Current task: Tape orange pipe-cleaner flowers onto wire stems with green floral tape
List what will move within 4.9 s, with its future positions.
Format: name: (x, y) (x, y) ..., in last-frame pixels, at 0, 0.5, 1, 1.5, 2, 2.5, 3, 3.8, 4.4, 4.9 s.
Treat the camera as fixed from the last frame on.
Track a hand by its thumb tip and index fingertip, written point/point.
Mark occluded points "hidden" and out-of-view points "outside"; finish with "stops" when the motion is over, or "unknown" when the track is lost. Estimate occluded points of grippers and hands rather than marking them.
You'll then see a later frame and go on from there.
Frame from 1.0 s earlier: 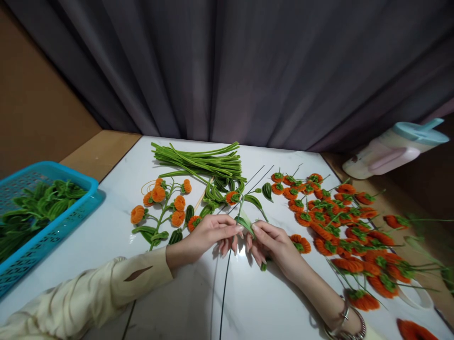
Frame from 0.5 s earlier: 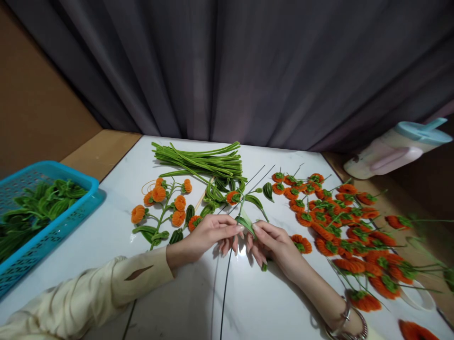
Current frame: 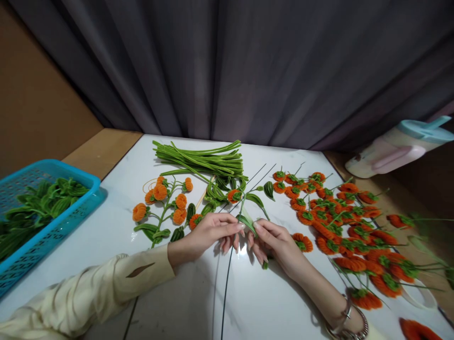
wire stem with orange flower and leaves: (230, 260) (230, 262) (230, 262) (237, 264) (238, 264) (238, 264) (237, 265) (246, 271) (249, 276) (249, 273)
roll of green floral tape: (246, 223) (246, 223) (246, 223) (246, 223) (246, 224) (246, 224) (246, 224) (247, 224) (247, 219) (262, 219)
left hand: (243, 225)/(240, 236) (244, 225)/(239, 236) (243, 224)/(239, 236) (246, 232)/(246, 243) (246, 241)/(244, 252) (245, 243)/(244, 252) (245, 243)/(244, 252) (250, 246)/(241, 250) (252, 245)/(244, 251) (254, 242)/(247, 247)
right hand: (252, 223)/(252, 241) (253, 224)/(252, 241) (252, 224)/(252, 241) (252, 224)/(253, 241) (252, 224)/(252, 241) (252, 224)/(252, 241) (252, 224)/(252, 242) (263, 226)/(256, 240) (258, 217)/(253, 224) unknown

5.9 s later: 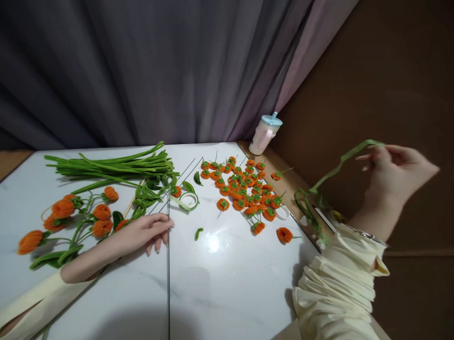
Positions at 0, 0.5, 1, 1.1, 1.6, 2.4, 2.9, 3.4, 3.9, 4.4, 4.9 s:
loose strip of green floral tape: (336, 170) (317, 201) (267, 282) (273, 287) (258, 293) (204, 284) hidden hidden (92, 256) (139, 251) (170, 248)
short green pipe-cleaner piece: (198, 232) (198, 232) (198, 232) (198, 232) (198, 232) (198, 232) (198, 232) (199, 234) (187, 218) (181, 221) (179, 217)
left hand: (178, 225)/(173, 233) (234, 227)/(233, 186) (228, 221)/(232, 231) (233, 232)/(234, 232) (221, 232)/(221, 246) (205, 205)/(206, 222) (202, 218)/(198, 202) (191, 236)/(195, 238) (182, 222)/(187, 216) (176, 223)/(174, 223) (177, 220)/(177, 217)

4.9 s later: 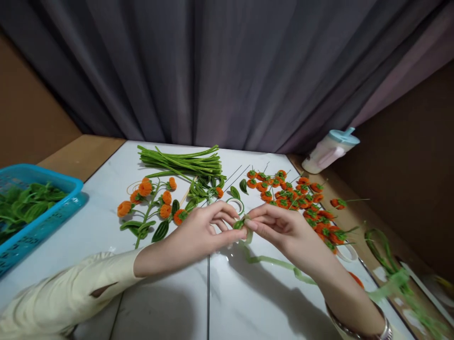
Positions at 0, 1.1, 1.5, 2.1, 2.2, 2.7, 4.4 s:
loose strip of green floral tape: (270, 261) (280, 273) (286, 283) (287, 284) (287, 285) (289, 289) (289, 294)
short green pipe-cleaner piece: (239, 224) (240, 219) (247, 225) (250, 232) (250, 233) (242, 234) (263, 236)
left hand: (244, 228)/(239, 223) (244, 227)/(235, 223) (234, 231)/(246, 228) (216, 239)/(254, 243) (218, 241)/(252, 245) (229, 237)/(244, 235) (133, 160)/(137, 154)
right hand: (245, 224)/(246, 227) (258, 225)/(260, 223) (253, 231)/(254, 233) (254, 241)/(255, 233) (255, 241)/(254, 233) (265, 253)/(257, 240) (264, 241)/(268, 246)

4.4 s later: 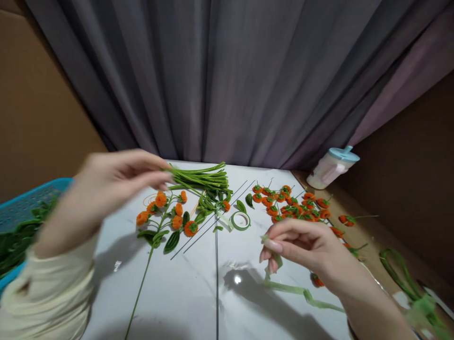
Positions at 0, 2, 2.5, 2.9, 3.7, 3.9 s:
short green pipe-cleaner piece: (265, 240) (240, 243) (244, 236) (247, 238) (249, 240) (250, 240)
left hand: (164, 176)/(166, 172) (220, 252)/(226, 223) (226, 233)/(240, 243) (229, 240)/(243, 243) (236, 249)/(246, 244) (233, 246)/(246, 245)
right hand: (266, 244)/(269, 248) (252, 245)/(255, 248) (253, 236)/(254, 240) (249, 244)/(253, 240) (251, 244)/(252, 241) (253, 246)/(253, 237)

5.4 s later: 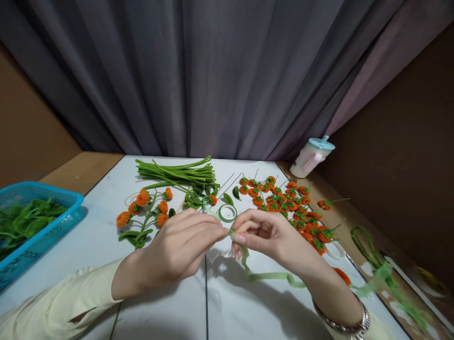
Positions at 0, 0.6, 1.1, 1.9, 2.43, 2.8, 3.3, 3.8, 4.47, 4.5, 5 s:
loose strip of green floral tape: (265, 276) (264, 276) (261, 278) (249, 273) (242, 269) (243, 265) (241, 265) (241, 267) (245, 272) (245, 273) (240, 274)
short green pipe-cleaner piece: (231, 232) (229, 233) (232, 248) (227, 246) (223, 245) (229, 229) (228, 229) (214, 256) (222, 257) (222, 257) (228, 258)
left hand: (212, 233)/(227, 234) (221, 232)/(228, 235) (229, 246)/(231, 247) (226, 245)/(225, 248) (225, 245)/(221, 254) (229, 232)/(229, 229) (219, 239)/(231, 234) (219, 253)/(218, 254) (224, 269)/(229, 257) (221, 264)/(227, 260) (228, 255)/(226, 263)
right hand: (233, 238)/(236, 236) (232, 239)/(235, 232) (233, 255)/(236, 251) (246, 248)/(227, 252) (246, 259)/(225, 247) (245, 237)/(228, 237) (240, 236)/(230, 237) (239, 253)/(222, 258) (230, 256)/(229, 265) (230, 257)/(228, 265) (231, 261)/(228, 268)

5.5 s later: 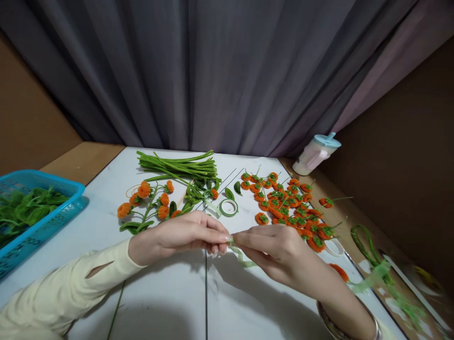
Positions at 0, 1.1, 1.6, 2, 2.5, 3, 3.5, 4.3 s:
loose strip of green floral tape: (245, 262) (237, 260) (228, 251) (223, 254) (239, 259) (224, 264) (223, 269) (242, 281)
short green pipe-cleaner piece: (229, 243) (225, 243) (217, 253) (211, 263) (210, 264) (206, 275) stops
left hand: (235, 240)/(229, 248) (219, 244)/(223, 245) (218, 245)/(220, 252) (221, 257)/(216, 262) (222, 264)/(219, 266) (218, 278)/(219, 278) (216, 280)/(219, 277) (214, 280)/(218, 277)
right hand: (240, 244)/(231, 254) (234, 247)/(234, 258) (231, 248)/(234, 258) (229, 252)/(224, 257) (233, 253)/(220, 252) (227, 264)/(217, 263) (226, 269)/(218, 272) (221, 273)/(217, 274)

